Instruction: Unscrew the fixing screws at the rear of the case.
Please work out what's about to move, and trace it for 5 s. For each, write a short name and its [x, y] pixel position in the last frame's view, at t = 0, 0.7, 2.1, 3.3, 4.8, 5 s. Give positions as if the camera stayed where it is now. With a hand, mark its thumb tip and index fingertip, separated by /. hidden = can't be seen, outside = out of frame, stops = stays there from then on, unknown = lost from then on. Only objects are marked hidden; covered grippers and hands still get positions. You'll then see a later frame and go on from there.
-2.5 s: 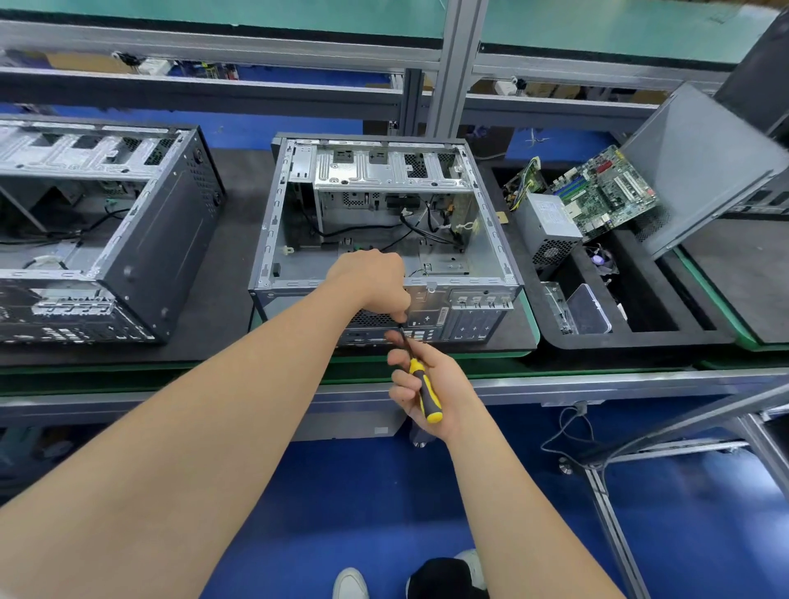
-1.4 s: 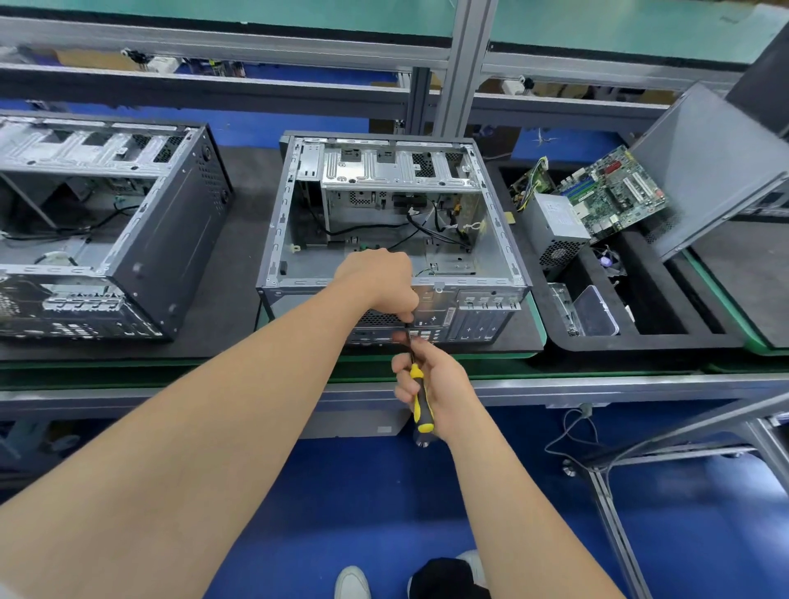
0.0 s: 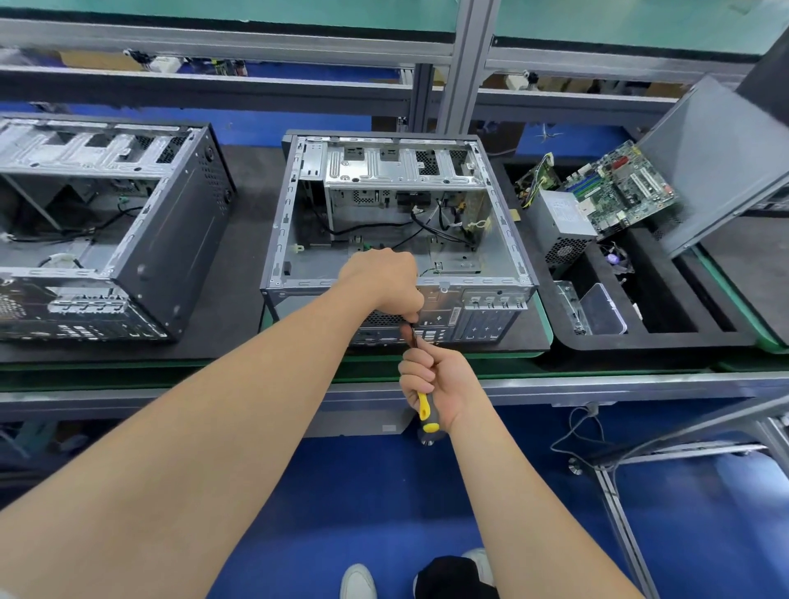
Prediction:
yellow and black screwdriver: [422, 389] [430, 407] [422, 402] [421, 396] [543, 376] [578, 355]
left hand: [411, 312]/[399, 301] [413, 311]/[396, 298] [413, 310]/[396, 298] [409, 308]/[397, 297] [517, 249]/[495, 260] [562, 251]/[554, 249]
right hand: [412, 342]/[400, 334] [417, 338]/[412, 343] [417, 335]/[407, 337] [409, 334]/[403, 341] [538, 317]/[528, 319] [571, 301]/[561, 301]

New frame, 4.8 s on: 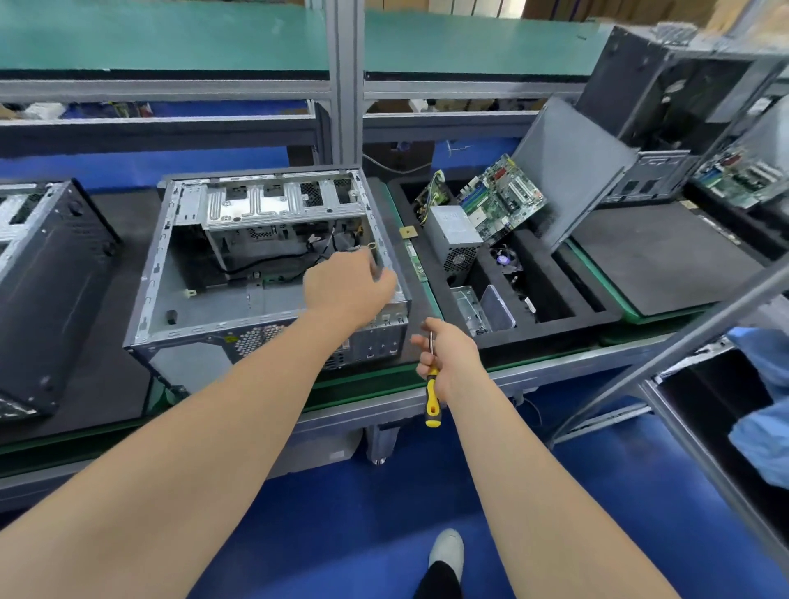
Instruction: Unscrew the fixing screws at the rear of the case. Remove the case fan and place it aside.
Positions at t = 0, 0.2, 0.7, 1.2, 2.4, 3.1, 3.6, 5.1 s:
yellow and black screwdriver: [433, 382] [463, 357] [502, 335] [470, 298] [422, 306] stops
black square case fan: hidden hidden hidden hidden hidden hidden [309, 321] [470, 219]
left hand: [386, 269]/[371, 281] [427, 265]/[423, 263] [460, 304]/[471, 302] [436, 284]/[447, 276] [435, 236]/[443, 224] [290, 331]/[292, 337] [290, 325]/[291, 321] [453, 211]/[461, 213]
right hand: [425, 327]/[418, 330] [454, 307]/[446, 308] [483, 300]/[478, 304] [462, 273]/[460, 271] [446, 240]/[448, 240] [319, 325]/[311, 331] [310, 314]/[314, 316] [503, 203]/[502, 211]

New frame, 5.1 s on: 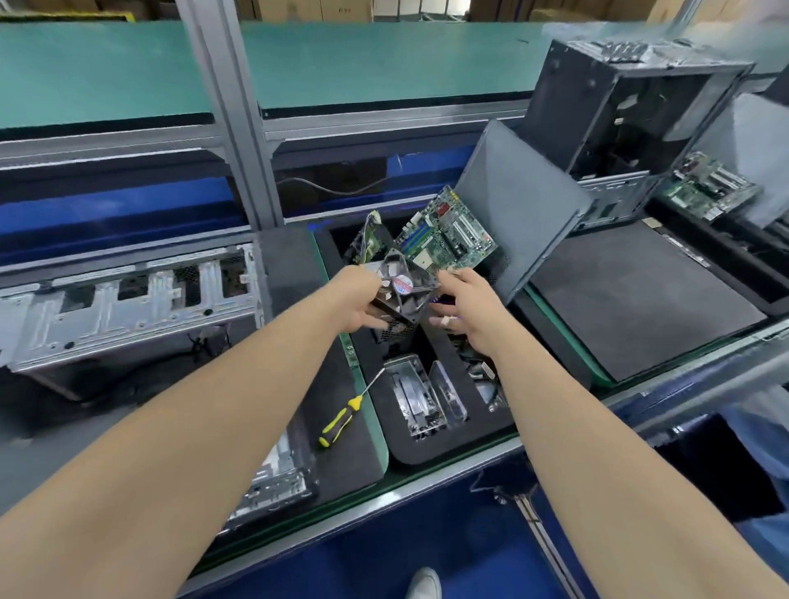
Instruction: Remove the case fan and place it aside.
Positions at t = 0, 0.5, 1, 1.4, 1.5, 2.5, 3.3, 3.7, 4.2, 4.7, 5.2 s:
yellow and black screwdriver: [351, 406] [351, 406] [351, 406] [351, 406] [351, 406] [351, 406] [351, 348] [244, 359] [81, 484] outside outside
black square case fan: [402, 288] [481, 303] [512, 327] [485, 370] [485, 376] [491, 373] [491, 373] [491, 373] [491, 373] [491, 373] hidden
left hand: [376, 288]/[387, 288] [450, 314]/[459, 312] [469, 315]/[484, 314] [465, 336]/[477, 334] [468, 342]/[477, 336] [359, 357]/[361, 366] [358, 322]/[347, 327] [236, 319]/[256, 334] [65, 462]/[90, 478] outside outside
right hand: [437, 273]/[437, 281] [506, 311]/[496, 279] [516, 330]/[500, 298] [488, 363]/[480, 336] [488, 372]/[483, 344] [388, 362]/[393, 363] [370, 337]/[356, 336] [258, 340]/[255, 331] [88, 470]/[104, 451] outside outside

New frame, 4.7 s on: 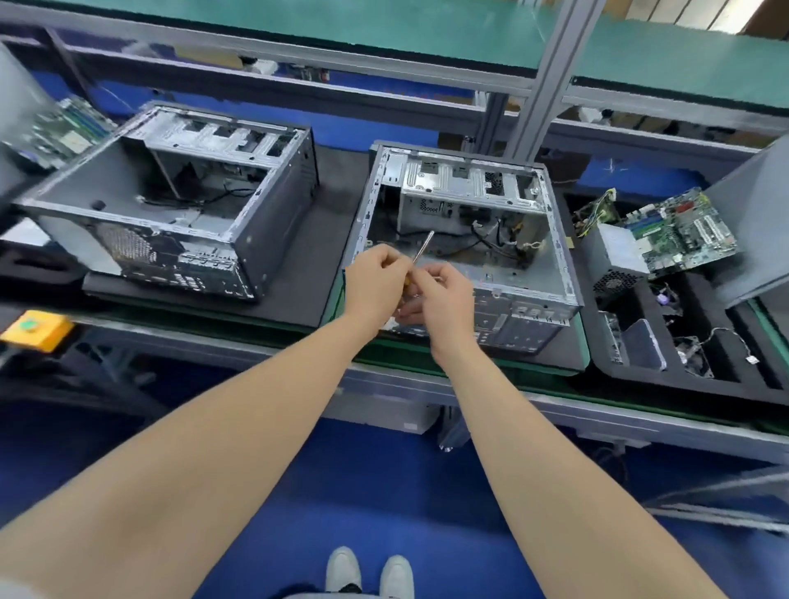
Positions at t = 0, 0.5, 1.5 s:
yellow and black screwdriver: [409, 268] [212, 320] outside
left hand: [404, 268]/[409, 278] [203, 321]/[215, 327] outside
right hand: [409, 274]/[411, 281] [218, 325]/[224, 331] outside

